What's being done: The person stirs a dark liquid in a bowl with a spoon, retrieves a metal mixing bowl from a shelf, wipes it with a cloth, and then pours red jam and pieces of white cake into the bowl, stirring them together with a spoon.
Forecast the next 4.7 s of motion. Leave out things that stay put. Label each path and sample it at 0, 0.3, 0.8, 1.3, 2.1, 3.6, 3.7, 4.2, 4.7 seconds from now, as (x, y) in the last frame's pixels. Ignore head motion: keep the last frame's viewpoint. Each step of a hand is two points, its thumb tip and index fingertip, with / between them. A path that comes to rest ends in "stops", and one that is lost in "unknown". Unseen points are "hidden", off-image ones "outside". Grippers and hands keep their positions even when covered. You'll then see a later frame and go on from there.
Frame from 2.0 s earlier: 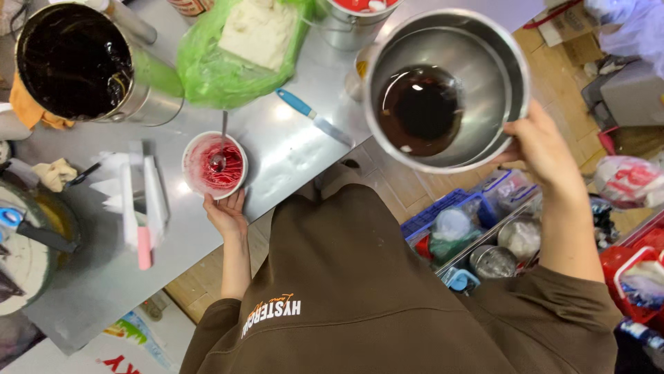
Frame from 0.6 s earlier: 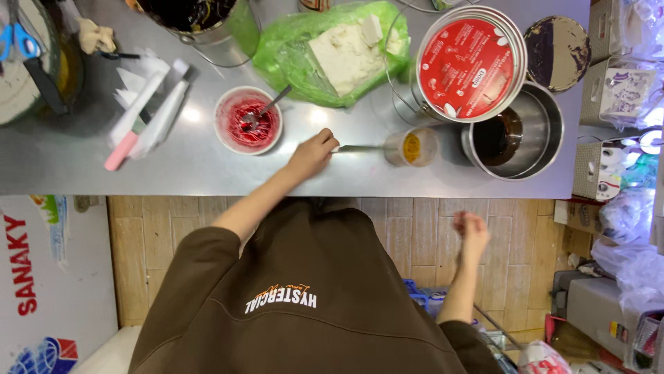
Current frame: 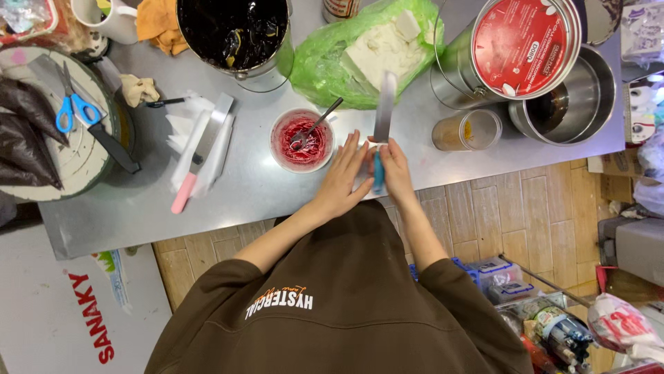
blue-handled palette knife: (381, 139) (397, 78) (389, 54) (379, 18) (377, 59) (384, 73) (383, 75) (388, 92) (396, 99)
left hand: (371, 182)/(364, 141) (388, 162)/(382, 131) (388, 152)/(374, 129) (390, 162)/(382, 146) (369, 184)/(364, 171) (408, 121)/(399, 106) (408, 119)/(400, 109) (397, 121)/(398, 105) (395, 123)/(395, 107)
right hand: (382, 144)/(370, 138) (399, 86)/(412, 89) (388, 64)/(403, 64) (381, 30)/(395, 25) (382, 71)/(396, 70) (382, 84)/(398, 79) (381, 85)/(397, 80) (396, 104)/(402, 99) (406, 114)/(409, 107)

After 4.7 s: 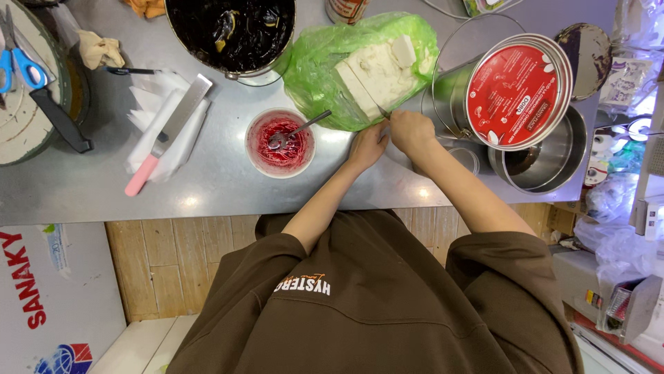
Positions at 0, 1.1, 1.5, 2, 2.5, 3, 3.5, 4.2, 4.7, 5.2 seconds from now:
blue-handled palette knife: (391, 118) (417, 130) (378, 128) (347, 127) (345, 129) (342, 126) (359, 131) (404, 95) (392, 99) (364, 95)
white cake piece: hidden hidden hidden hidden hidden hidden (357, 71) (357, 71) (348, 82) (344, 79)
left hand: (385, 138)/(388, 121) (369, 156)/(382, 142) (330, 186)/(339, 173) (270, 169)/(276, 157) (260, 164)/(267, 153) (259, 162)/(265, 152) (256, 160)/(263, 149) (256, 163)/(262, 153) stops
right hand: (398, 131)/(401, 125) (414, 138)/(430, 137) (378, 154)/(387, 128) (348, 134)/(334, 143) (344, 136)/(332, 148) (341, 129)/(332, 144) (362, 135)/(355, 153) (403, 99)/(412, 103) (392, 102)/(403, 105) (366, 100)/(372, 101)

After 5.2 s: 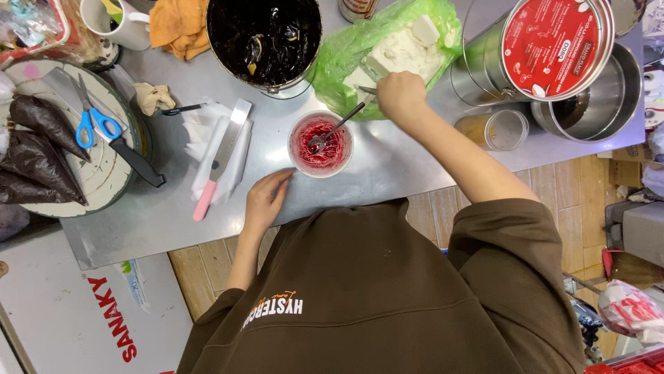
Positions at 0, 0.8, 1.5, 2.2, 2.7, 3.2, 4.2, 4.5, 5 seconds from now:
blue-handled palette knife: (382, 93) (411, 140) (352, 173) (338, 159) (320, 145) (325, 141) (321, 182) (322, 181) (327, 181)
metal spoon: (338, 125) (338, 125) (338, 125) (338, 125) (330, 128) (331, 150) (338, 158) (336, 169) (346, 159)
white cake piece: (359, 82) (386, 92) (323, 150) (330, 163) (324, 159) (326, 158) (314, 142) (311, 127) (313, 137)
left hand: (286, 183)/(289, 173) (284, 172)/(288, 161) (326, 189)/(326, 171) (346, 168)/(346, 158) (324, 152)/(323, 140) (327, 149)/(325, 139) (322, 181)/(322, 182) (325, 179)/(324, 183) (327, 175)/(328, 174)
right hand: (384, 98)/(391, 98) (412, 150)/(407, 148) (364, 188)/(369, 170) (386, 133)/(384, 122) (347, 107)/(349, 107) (341, 139)/(346, 139) (351, 155)/(354, 155) (341, 167)/(341, 163) (349, 168)/(353, 164)

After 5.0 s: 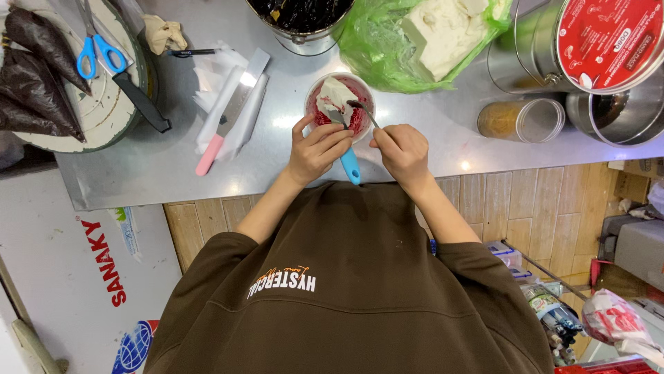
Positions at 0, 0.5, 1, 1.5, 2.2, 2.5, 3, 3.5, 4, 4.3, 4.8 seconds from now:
blue-handled palette knife: (344, 148) (339, 142) (328, 138) (298, 144) (341, 157) (407, 147) (482, 62) (467, 62) (458, 73) (454, 81) (451, 87)
metal spoon: (373, 122) (383, 120) (359, 118) (357, 106) (372, 81) stops
left hand: (346, 141)/(347, 140) (342, 140)/(345, 140) (336, 137)/(332, 136) (308, 136)/(299, 136) (343, 156)/(347, 155) (402, 167)/(415, 156) (318, 141)/(314, 119) (308, 144)/(303, 125) (314, 139)/(311, 122) (312, 139)/(309, 120) (307, 135)/(300, 115)
right hand: (371, 135)/(377, 131) (384, 136)/(387, 132) (362, 128)/(360, 123) (354, 116)/(354, 113) (401, 116)/(403, 117) (408, 176)/(403, 155) (486, 85)/(494, 73) (473, 70)/(482, 68) (461, 80)/(468, 76) (457, 86)/(462, 84) (454, 89)/(457, 90)

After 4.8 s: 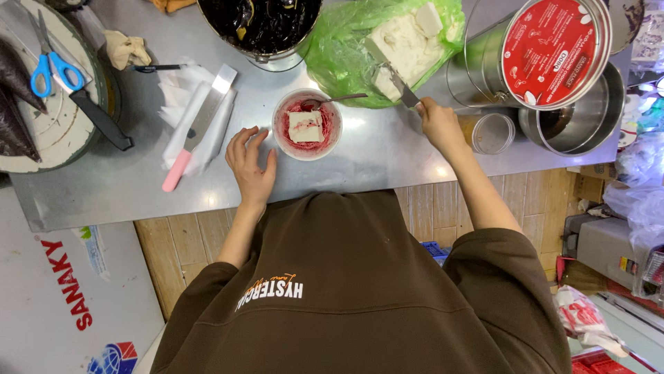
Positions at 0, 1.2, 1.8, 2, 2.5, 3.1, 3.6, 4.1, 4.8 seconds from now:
blue-handled palette knife: (414, 103) (340, 146) (326, 156) (322, 161) (321, 163) (321, 165) (320, 166) (318, 166) (308, 172)
metal spoon: (334, 100) (334, 100) (334, 100) (334, 100) (336, 116) (324, 137) (333, 129) (363, 113) (335, 113)
white cake piece: (387, 84) (319, 122) (312, 124) stops
left hand: (274, 153)/(265, 135) (271, 150)/(262, 132) (323, 182)/(329, 165) (326, 182)/(330, 166) (342, 195)/(328, 169) (337, 198)/(327, 173) (336, 198)/(325, 178) (340, 197)/(322, 180) (334, 206)/(316, 187)
right hand: (417, 105)/(420, 105) (353, 160)/(345, 145) (334, 168)/(331, 160) (337, 172)/(328, 152) (351, 113)/(344, 107) (342, 127)/(333, 129) (350, 116)/(340, 122) (398, 99)/(382, 104) (351, 109)/(347, 106)

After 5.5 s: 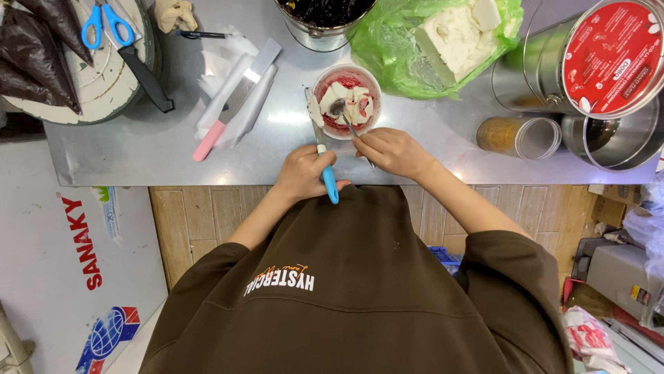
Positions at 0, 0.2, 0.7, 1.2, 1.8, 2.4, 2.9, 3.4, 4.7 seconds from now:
blue-handled palette knife: (322, 149) (322, 149) (321, 149) (339, 150) (340, 157) (330, 154) (329, 148) (313, 141) (314, 136)
metal spoon: (353, 131) (356, 124) (381, 98) (372, 119) (390, 102) (375, 122) (414, 109) (364, 149) (399, 125)
white cake piece: (350, 105) (352, 105) (349, 110) (351, 109) (356, 116) stops
left hand: (346, 183)/(327, 165) (346, 181)/(328, 165) (347, 182)/(328, 166) (359, 186)/(344, 167) (357, 189)/(342, 173) (347, 192)/(332, 173) (335, 184)/(327, 165) (323, 170)/(313, 154) (324, 170)/(314, 152)
right hand: (361, 152)/(356, 140) (361, 142)/(359, 132) (406, 99)/(397, 99) (382, 127)/(378, 120) (407, 103)/(401, 103) (389, 131)/(386, 124) (428, 114)/(422, 112) (371, 166)/(368, 159) (412, 145)/(409, 142)

